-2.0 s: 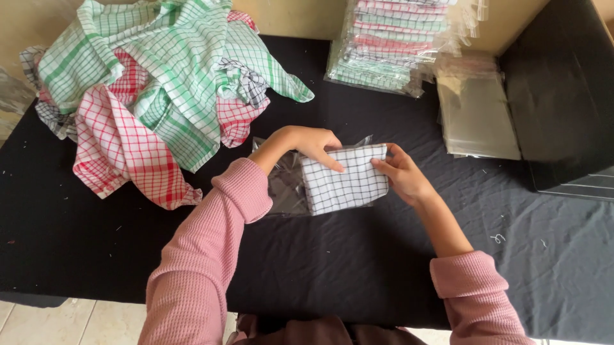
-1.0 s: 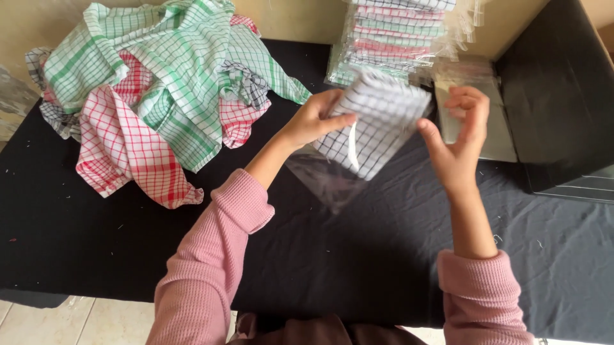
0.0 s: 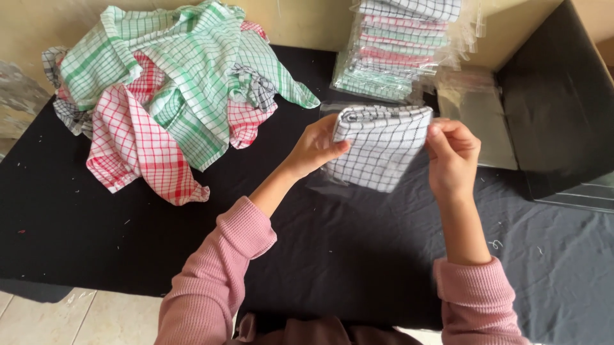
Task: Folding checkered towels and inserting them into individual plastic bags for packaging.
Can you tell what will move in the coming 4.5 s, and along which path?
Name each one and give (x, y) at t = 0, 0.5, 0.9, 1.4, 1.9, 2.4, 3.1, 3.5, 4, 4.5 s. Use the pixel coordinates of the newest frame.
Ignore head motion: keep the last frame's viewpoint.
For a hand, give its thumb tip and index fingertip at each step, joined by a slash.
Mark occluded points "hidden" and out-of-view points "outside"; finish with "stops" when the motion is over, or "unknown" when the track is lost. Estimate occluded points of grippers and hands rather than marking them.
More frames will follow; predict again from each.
black-and-white checkered towel: (379, 146) (370, 151) (366, 165) (347, 180) (362, 177) (358, 154) (366, 164) (354, 167) (351, 171) (350, 173)
clear plastic bag: (369, 151) (370, 154) (368, 157) (367, 160) (372, 158) (356, 135) (369, 150) (363, 149) (361, 152) (358, 149)
left hand: (353, 144)/(357, 119) (357, 151)/(353, 137) (371, 158)/(370, 136) (358, 117)/(374, 117) (357, 163)/(358, 145) (337, 138)/(341, 125) (345, 200)/(352, 162) (338, 151)/(338, 140) (332, 140)/(342, 138) (343, 145)/(342, 142)
right hand: (433, 128)/(434, 130) (413, 145)/(433, 116) (384, 148)/(382, 144) (374, 187)/(371, 167) (373, 158)/(377, 129) (367, 185)/(371, 175) (403, 139)/(400, 131) (396, 142)/(394, 135) (389, 144)/(389, 136) (363, 162)/(364, 155)

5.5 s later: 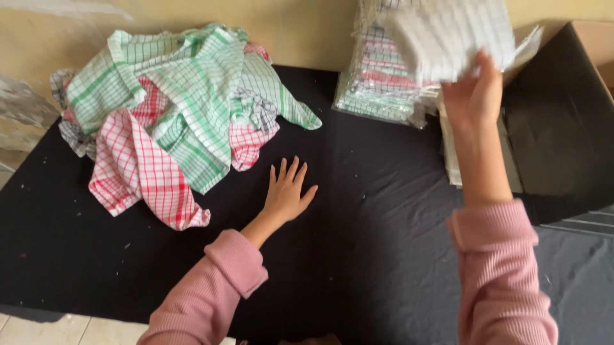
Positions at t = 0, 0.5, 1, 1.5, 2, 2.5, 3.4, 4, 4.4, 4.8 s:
black-and-white checkered towel: (451, 36) outside outside outside (429, 27) stops
clear plastic bag: (459, 38) outside outside outside (434, 28) stops
green-and-white checkered towel: (200, 98) (200, 98) (200, 98) (200, 98) (200, 98) (200, 98) (303, 180) (333, 182) (333, 189) (349, 186)
left hand: (316, 187)/(305, 164) (315, 190)/(304, 165) (315, 190)/(304, 166) (315, 190)/(304, 166) (314, 184)/(304, 163) (240, 149)/(215, 132) (360, 253)/(374, 252) (322, 209)/(311, 190) (311, 193)/(302, 192) (223, 149)/(224, 163)
right hand: (478, 48)/(471, 35) outside/(436, 8) outside outside (370, 170)/(376, 151) (391, 196)/(401, 180) (340, 223)/(345, 195) (413, 207)/(418, 197) (397, 188)/(397, 188) (484, 191)/(482, 199)

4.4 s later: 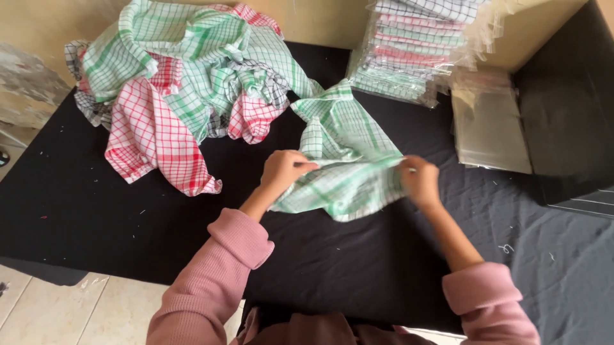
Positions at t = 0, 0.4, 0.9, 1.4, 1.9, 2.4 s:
green-and-white checkered towel: (341, 163) (357, 161) (357, 163) (351, 199) (362, 199) (354, 177)
left hand: (319, 167)/(310, 166) (235, 121)/(235, 136) (247, 130)/(245, 141) (242, 179)/(239, 166) (325, 120)/(328, 116) (287, 94)/(289, 62)
right hand: (403, 166)/(403, 166) (489, 171)/(487, 178) (359, 235)/(359, 213) (458, 227)/(453, 228) (444, 165)/(450, 159) (444, 124)/(440, 112)

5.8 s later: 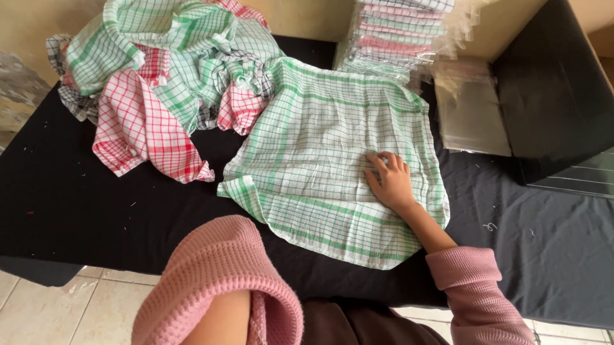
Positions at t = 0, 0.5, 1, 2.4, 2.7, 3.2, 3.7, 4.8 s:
green-and-white checkered towel: (341, 161) (341, 161) (341, 161) (345, 165) (340, 169) (341, 173) (342, 168) (352, 162)
right hand: (366, 171)/(369, 157) (364, 172)/(367, 157) (360, 187)/(355, 180) (467, 235)/(466, 233) (466, 247)/(457, 243) (459, 258)/(428, 254) (466, 257)/(455, 255) (445, 170)/(464, 188)

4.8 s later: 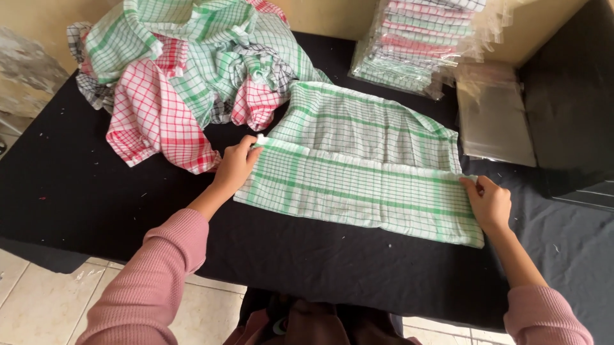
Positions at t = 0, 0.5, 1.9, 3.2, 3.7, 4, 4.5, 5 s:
left hand: (260, 149)/(256, 146) (259, 142)/(250, 141) (349, 181)/(345, 157) (330, 156)/(335, 147) (337, 152)/(334, 148) (359, 186)/(360, 173) (286, 152)/(280, 141) (302, 108)/(304, 97)
right hand: (463, 179)/(483, 199) (456, 170)/(474, 187) (387, 180)/(386, 163) (391, 167)/(391, 159) (377, 162)/(385, 159) (358, 179)/(359, 165) (442, 175)/(452, 159) (432, 125)/(429, 119)

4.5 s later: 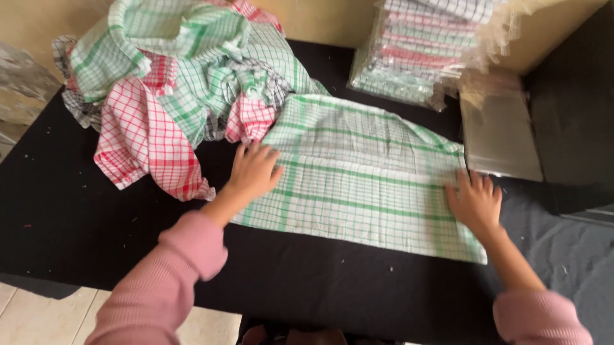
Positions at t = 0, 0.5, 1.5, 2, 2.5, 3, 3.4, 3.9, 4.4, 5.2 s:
green-and-white checkered towel: (365, 177) (357, 180) (359, 199) (357, 202) (356, 204) (354, 200) (353, 199) (352, 197) (352, 194) (353, 202)
left hand: (283, 165)/(277, 153) (299, 117)/(302, 106) (247, 166)/(260, 161) (240, 202)/(252, 197) (258, 179)/(240, 181) (258, 148)/(250, 153) (252, 139)/(242, 148) (249, 138)/(243, 142) (260, 146)/(250, 140) (258, 215)/(265, 205)
right hand: (445, 186)/(455, 169) (434, 133)/(431, 126) (490, 203)/(482, 196) (481, 236)/(465, 233) (488, 240)/(466, 228) (459, 179)/(469, 182) (461, 180)/(465, 183) (459, 181)/(465, 184) (455, 180)/(470, 180) (438, 249)/(433, 232)

